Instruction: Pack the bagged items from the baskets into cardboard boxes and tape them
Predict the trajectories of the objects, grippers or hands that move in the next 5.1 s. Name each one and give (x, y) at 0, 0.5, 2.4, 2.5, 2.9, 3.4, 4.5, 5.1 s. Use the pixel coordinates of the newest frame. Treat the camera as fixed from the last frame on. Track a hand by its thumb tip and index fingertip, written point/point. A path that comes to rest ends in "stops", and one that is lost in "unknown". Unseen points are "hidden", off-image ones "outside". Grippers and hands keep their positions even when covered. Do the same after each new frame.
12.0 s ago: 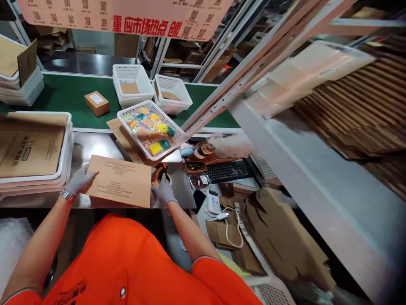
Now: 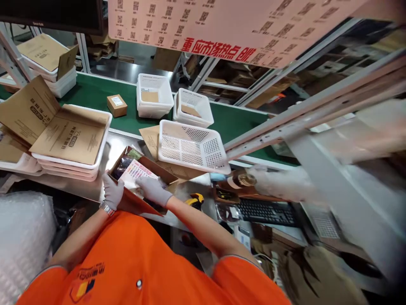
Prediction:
clear bag of colorful items: (129, 163) (129, 163) (135, 182) (135, 183) (133, 176) hidden hidden hidden
pink printed leaflet: (139, 174) (139, 183) hidden hidden hidden hidden hidden hidden
white shipping label: (128, 180) (185, 154) (167, 144) stops
left hand: (118, 179)/(108, 169) (115, 173)/(111, 161) (118, 204)/(124, 186) (120, 199)/(122, 187) (128, 185)/(118, 184) (128, 187)/(128, 177) (132, 206)/(134, 182) (128, 204)/(134, 183)
right hand: (140, 188)/(139, 187) (185, 152)/(187, 150) (152, 182)/(163, 180) (155, 186)/(167, 182) (140, 183)/(146, 187) (131, 178)/(136, 185) (153, 191)/(162, 181) (157, 192)/(156, 182)

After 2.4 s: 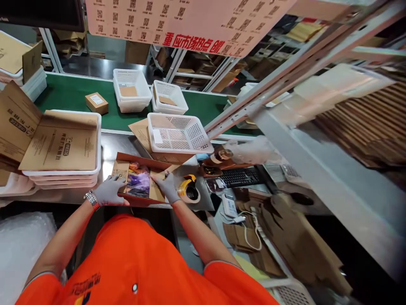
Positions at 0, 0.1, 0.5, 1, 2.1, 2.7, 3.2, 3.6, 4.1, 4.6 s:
left hand: (128, 205)/(129, 186) (128, 200)/(127, 187) (132, 184)/(122, 186) (132, 186)/(129, 176) (139, 203)/(136, 180) (135, 203)/(136, 181) (135, 203)/(134, 180) (136, 201)/(138, 178) (137, 201)/(138, 182) (136, 204)/(139, 184)
right hand: (153, 176)/(162, 172) (156, 178)/(166, 173) (144, 179)/(149, 182) (132, 177)/(138, 182) (156, 184)/(162, 172) (160, 184)/(158, 175) (150, 188)/(147, 184) (145, 191)/(147, 187) (152, 185)/(149, 175) (155, 181)/(153, 172)

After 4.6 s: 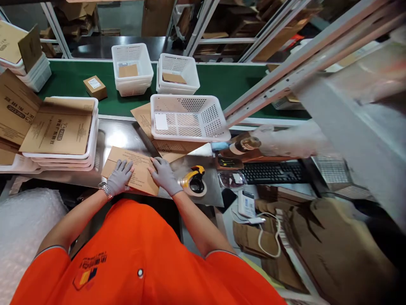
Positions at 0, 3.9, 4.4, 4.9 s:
brown cardboard box: (132, 171) (143, 178) (128, 180) (136, 176)
yellow tape dispenser: (194, 181) (198, 212) (189, 209) hidden
left hand: (129, 189)/(134, 171) (123, 163)/(119, 170) (108, 178)/(111, 184) (128, 197)/(117, 193)
right hand: (150, 168)/(150, 160) (195, 212)/(188, 206) (187, 207)/(183, 201) unknown

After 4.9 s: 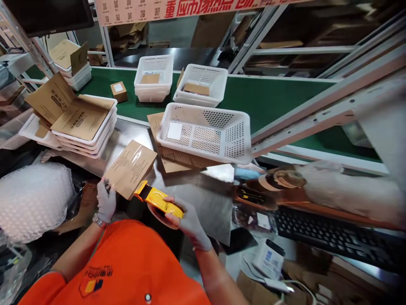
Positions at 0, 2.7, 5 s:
brown cardboard box: (130, 169) (124, 156) (115, 168)
yellow tape dispenser: hidden (160, 200) (210, 199)
left hand: (116, 182)/(110, 177) (152, 139)/(145, 141) (125, 149)/(118, 148)

